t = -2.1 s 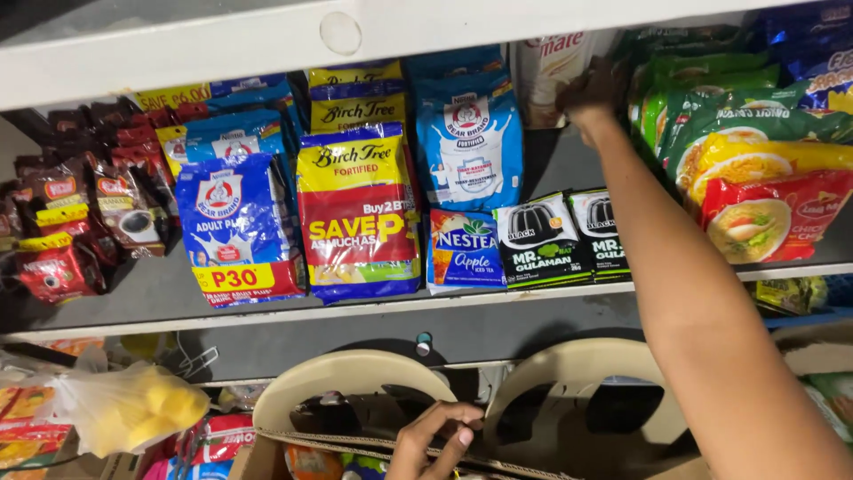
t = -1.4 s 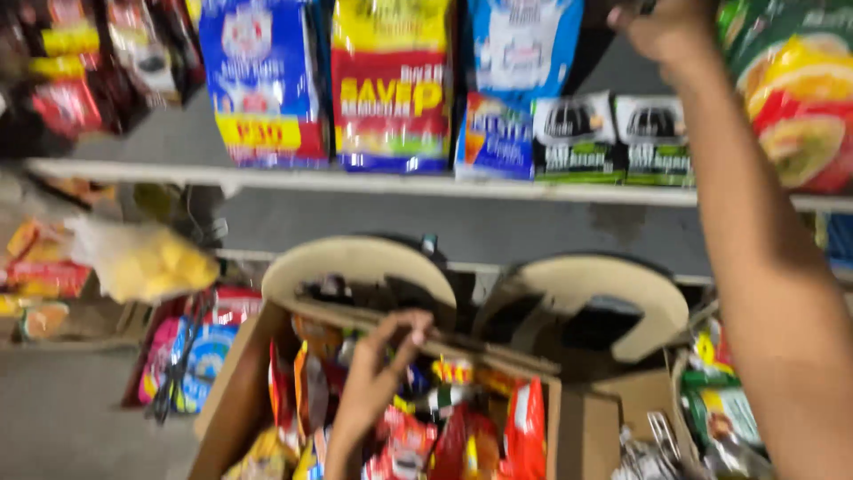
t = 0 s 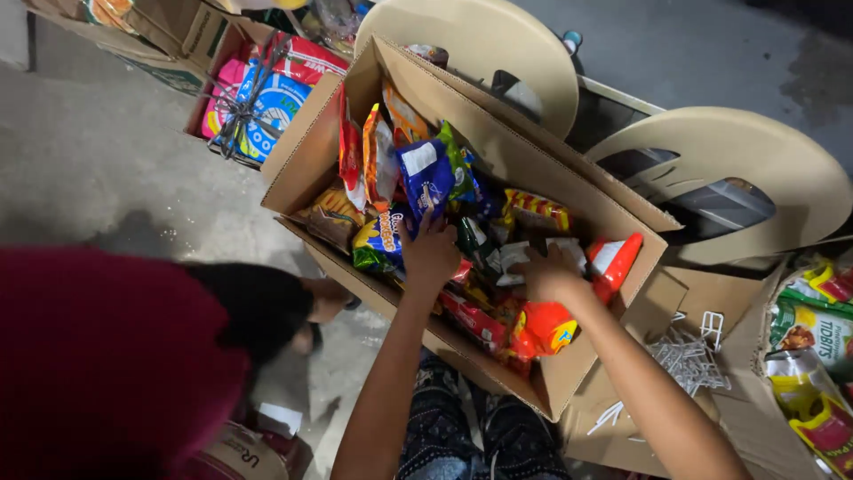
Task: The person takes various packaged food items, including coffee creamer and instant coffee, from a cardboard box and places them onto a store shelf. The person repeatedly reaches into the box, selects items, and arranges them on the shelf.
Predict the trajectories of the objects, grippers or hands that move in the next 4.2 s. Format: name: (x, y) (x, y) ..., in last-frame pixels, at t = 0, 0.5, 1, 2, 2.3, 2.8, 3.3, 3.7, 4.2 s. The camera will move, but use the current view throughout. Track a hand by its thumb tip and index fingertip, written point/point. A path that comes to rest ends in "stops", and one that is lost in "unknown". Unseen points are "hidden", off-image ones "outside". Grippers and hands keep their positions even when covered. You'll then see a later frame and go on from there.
red Premium coffee sachet: hidden (452, 274) (408, 271) (384, 314) (282, 261) outside outside outside outside
red and yellow Nescafe sachet: hidden hidden (433, 250) (437, 303) (405, 228) outside outside outside outside
dark blue and green snack bag: (433, 171) (462, 195) stops
dark green and white snack bag: (533, 256) (520, 243) stops
left hand: (452, 248)/(450, 234) (414, 236)/(417, 220) (426, 278)/(420, 263) (446, 319)/(433, 283) (410, 254)/(399, 217) outside outside outside outside
right hand: (513, 300)/(512, 269) (454, 284)/(463, 258) (484, 224)/(472, 229) (477, 289)/(476, 292) (442, 194)/(444, 192) outside outside outside outside

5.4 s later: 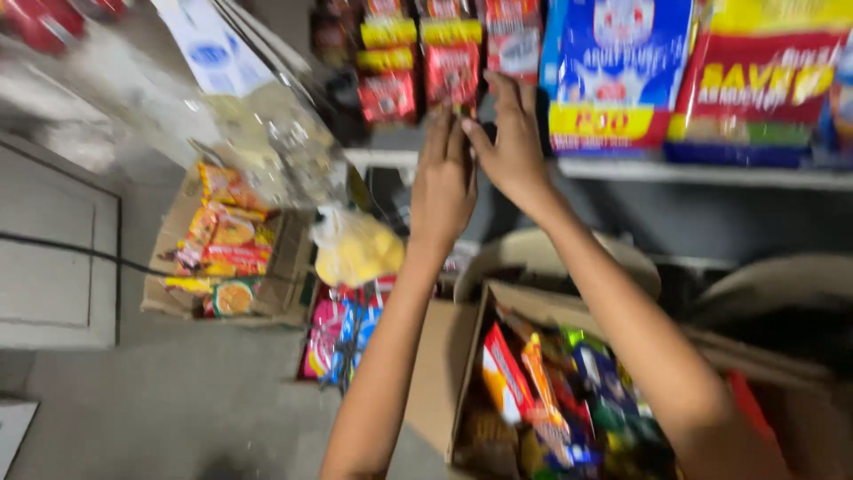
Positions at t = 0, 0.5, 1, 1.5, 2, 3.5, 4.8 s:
orange snack bag: (540, 373) (540, 373) (540, 373) (514, 384) (489, 363) (502, 381) (502, 381)
dark green and white snack bag: hidden hidden (667, 417) (680, 427) (688, 419) (677, 403) (677, 403)
left hand: (471, 154)/(462, 115) (562, 354)/(566, 331) (583, 426)/(580, 417) (563, 426)/(555, 402) (540, 422)/(526, 403) (571, 428)/(553, 394) (557, 395)/(544, 374)
right hand: (475, 121)/(500, 69) (572, 357)/(567, 343) (579, 435)/(573, 423) (635, 468)/(612, 437) (636, 448)/(617, 429) (543, 403)/(544, 388) (594, 446)/(597, 443)

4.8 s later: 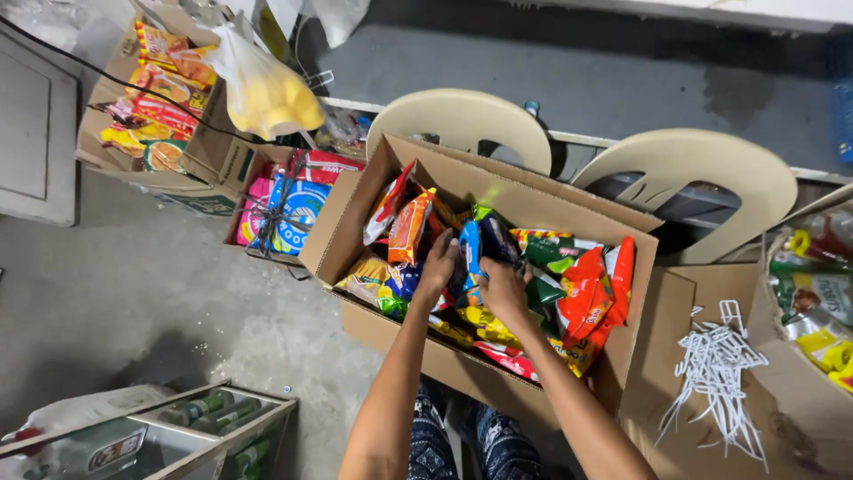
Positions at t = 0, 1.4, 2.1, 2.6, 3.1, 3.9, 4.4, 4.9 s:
light blue Bear Brand milk pouch: (471, 260) (543, 262) (579, 190) outside outside outside outside outside
left hand: (455, 240)/(450, 227) (526, 279)/(514, 247) (519, 195)/(542, 190) outside outside outside outside outside
right hand: (477, 276)/(480, 274) (587, 278)/(585, 273) (666, 196)/(631, 220) outside outside outside outside outside

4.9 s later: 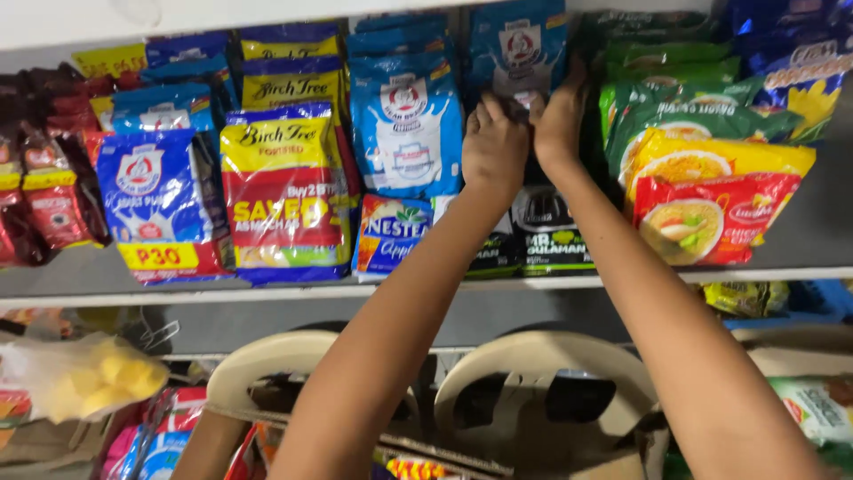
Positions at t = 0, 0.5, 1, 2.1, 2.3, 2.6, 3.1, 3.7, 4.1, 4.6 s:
orange snack bag: (306, 466) (306, 466) (306, 466) (282, 429) (258, 434) (239, 459) outside stops
blue Oishi cheese snack bag: hidden outside outside (320, 461) (299, 459) (302, 448) (350, 456) stops
left hand: (513, 132)/(511, 98) (447, 327)/(447, 287) outside/(403, 462) outside/(289, 475) outside/(266, 478) outside/(278, 463) outside outside outside outside
right hand: (539, 95)/(575, 53) (515, 249)/(528, 258) outside/(443, 457) outside outside outside outside outside outside outside/(397, 472)

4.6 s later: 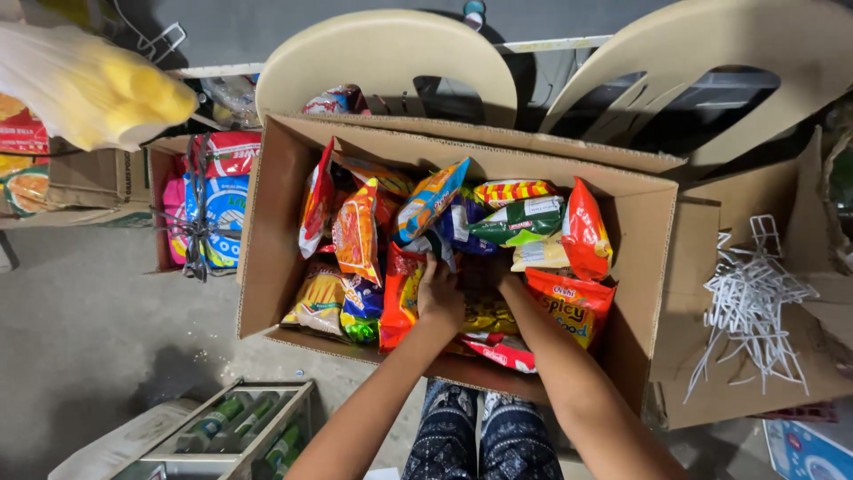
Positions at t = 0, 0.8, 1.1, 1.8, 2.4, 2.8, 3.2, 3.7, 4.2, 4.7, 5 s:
red and yellow Nescafe sachet: hidden hidden hidden (507, 213) (502, 355) (338, 411) (52, 275) outside outside outside outside
red and yellow Nescafe sachet: hidden hidden hidden (528, 255) (436, 294) (333, 285) (81, 233) outside outside outside outside
red snack bag: (401, 296) (399, 288) (394, 286) (452, 305) stops
left hand: (456, 310)/(451, 296) (459, 291)/(454, 283) (452, 278)/(447, 269) (458, 227)/(464, 216) (447, 287)/(436, 244) (354, 277)/(350, 257) (147, 234)/(134, 206) outside outside outside outside
right hand: (461, 252)/(459, 239) (479, 205)/(488, 193) (484, 221)/(491, 218) (540, 219)/(535, 219) (540, 237)/(527, 216) (422, 272)/(416, 228) (241, 197)/(234, 177) outside outside outside outside

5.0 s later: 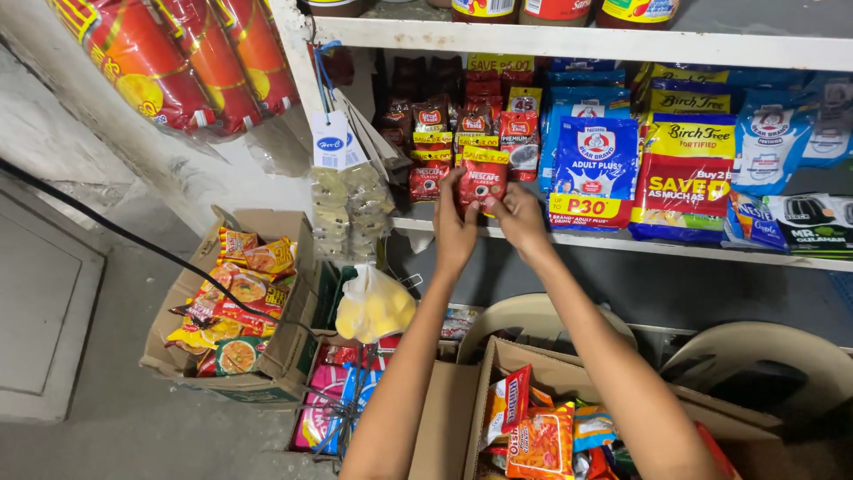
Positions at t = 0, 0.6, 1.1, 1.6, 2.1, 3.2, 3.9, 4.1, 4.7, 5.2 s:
red and yellow Nescafe sachet: (482, 180) (482, 197) (480, 204) (476, 204) (480, 203) hidden hidden hidden hidden hidden
dark blue and green snack bag: (616, 423) (616, 423) (616, 423) (616, 423) (616, 423) (616, 423) (616, 423) (616, 423) (597, 421) (647, 419)
red snack bag: outside outside outside outside outside outside (606, 463) (573, 461) (542, 438) (596, 424)
blue Oishi cheese snack bag: (594, 428) (594, 428) (594, 428) (594, 428) hidden (640, 424) (700, 417) stops
red-orange snack bag with white patch: hidden hidden hidden hidden hidden (682, 429) (701, 459) (683, 455) (661, 445) (606, 451)
left hand: (475, 202)/(460, 169) (459, 222)/(450, 197) (463, 220)/(468, 192) (462, 223)/(463, 199) (468, 223)/(469, 201) (653, 430)/(661, 416) outside/(635, 477) outside (585, 470)/(579, 444) (649, 443)/(640, 443)
right hand: (486, 198)/(488, 190) (490, 214)/(495, 212) (489, 196)/(495, 193) (488, 211)/(499, 197) (490, 221)/(508, 200) (673, 448)/(690, 423) (693, 453)/(685, 439) (722, 431)/(710, 438) (685, 430)/(661, 430) (626, 430)/(617, 424)

